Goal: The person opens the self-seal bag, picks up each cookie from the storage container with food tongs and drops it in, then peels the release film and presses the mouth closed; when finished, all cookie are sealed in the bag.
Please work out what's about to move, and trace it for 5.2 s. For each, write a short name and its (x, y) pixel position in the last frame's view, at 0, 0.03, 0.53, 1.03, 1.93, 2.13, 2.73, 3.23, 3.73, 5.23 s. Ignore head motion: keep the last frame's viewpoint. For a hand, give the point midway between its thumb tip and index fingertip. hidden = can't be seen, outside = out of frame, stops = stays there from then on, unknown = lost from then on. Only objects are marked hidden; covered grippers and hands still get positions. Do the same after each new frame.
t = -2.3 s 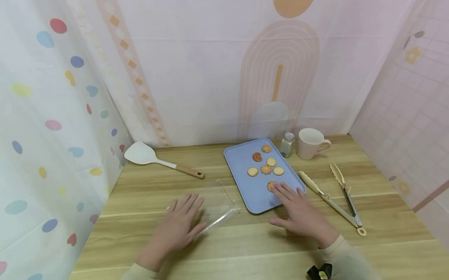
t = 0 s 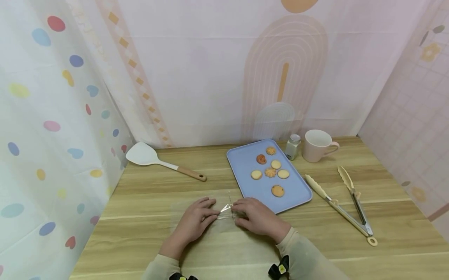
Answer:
left hand: (209, 214) (208, 214) (207, 210) (212, 208) (220, 210) (220, 212) (214, 206) (209, 202) (207, 200) (208, 205)
right hand: (223, 213) (223, 213) (221, 210) (222, 206) (221, 210) (221, 210) (221, 211) (222, 210) (223, 211) (217, 221)

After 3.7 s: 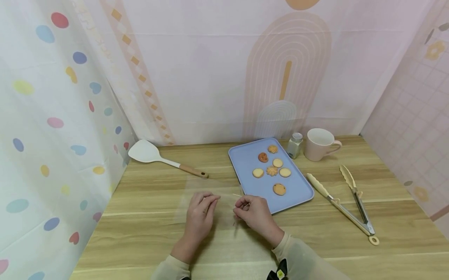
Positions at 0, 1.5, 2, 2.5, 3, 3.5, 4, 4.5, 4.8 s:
left hand: (208, 198) (209, 202) (211, 203) (217, 210) (219, 211) (217, 209) (212, 207) stops
right hand: (225, 208) (218, 219) (216, 220) (216, 228) (213, 229) (217, 224) (247, 212) (323, 195) (338, 205)

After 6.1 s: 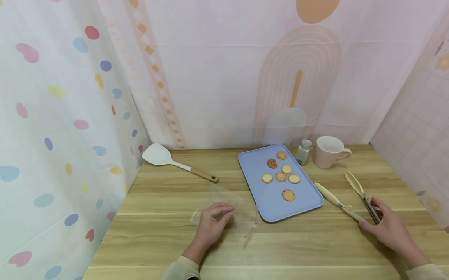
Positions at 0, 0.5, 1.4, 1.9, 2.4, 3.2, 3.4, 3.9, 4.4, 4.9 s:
cream-tipped metal food tongs: (356, 206) (359, 200) (324, 196) (323, 202) (322, 204) (318, 205) (315, 203) (311, 209) (295, 222) (272, 220)
golden chocolate chip cookie: (288, 195) (288, 195) (288, 195) (288, 195) (288, 195) (286, 194) (282, 193) (274, 197) (256, 213) (239, 216)
right hand: (352, 210) (356, 206) (323, 202) (321, 204) (324, 206) (318, 206) (315, 206) (311, 210) (296, 223) (272, 221)

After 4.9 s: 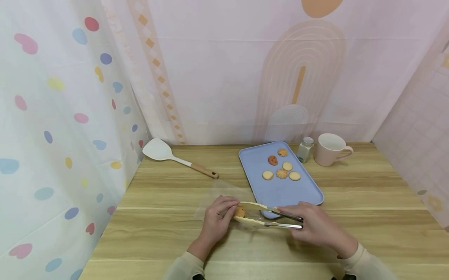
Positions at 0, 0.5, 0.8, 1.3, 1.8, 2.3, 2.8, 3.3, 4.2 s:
cream-tipped metal food tongs: (272, 217) (255, 218) (252, 219) (255, 219) (252, 221) (246, 220) (248, 220) (244, 220) (303, 206)
golden chocolate chip cookie: (239, 212) hidden hidden hidden hidden (208, 213) (209, 212) (206, 213) (202, 213)
right hand: (272, 217) (256, 218) (254, 218) (256, 220) (254, 220) (246, 219) (249, 220) (245, 219) (304, 209)

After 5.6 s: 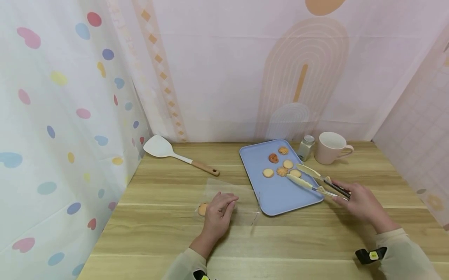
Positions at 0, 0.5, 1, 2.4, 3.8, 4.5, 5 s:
cream-tipped metal food tongs: (323, 185) (314, 193) (305, 197) (305, 198) (285, 217) (254, 211) (247, 211)
pale round cookie: (295, 173) (285, 183) (274, 189) (273, 190) (248, 210) hidden hidden
right hand: (319, 188) (311, 195) (302, 200) (303, 202) (285, 220) (256, 214) (246, 214)

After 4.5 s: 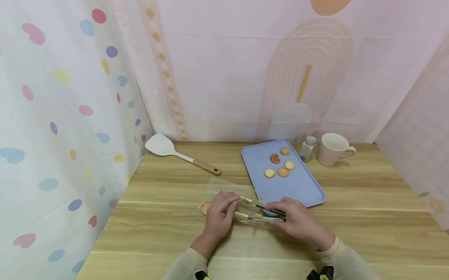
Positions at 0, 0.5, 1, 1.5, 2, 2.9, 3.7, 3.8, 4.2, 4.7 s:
cream-tipped metal food tongs: (255, 211) (248, 211) (249, 212) (250, 213) (245, 212) (246, 210) (264, 211) (272, 211) (298, 205) (318, 188)
right hand: (257, 214) (247, 214) (249, 214) (251, 217) (246, 215) (247, 215) (267, 215) (273, 216) (300, 209) (315, 194)

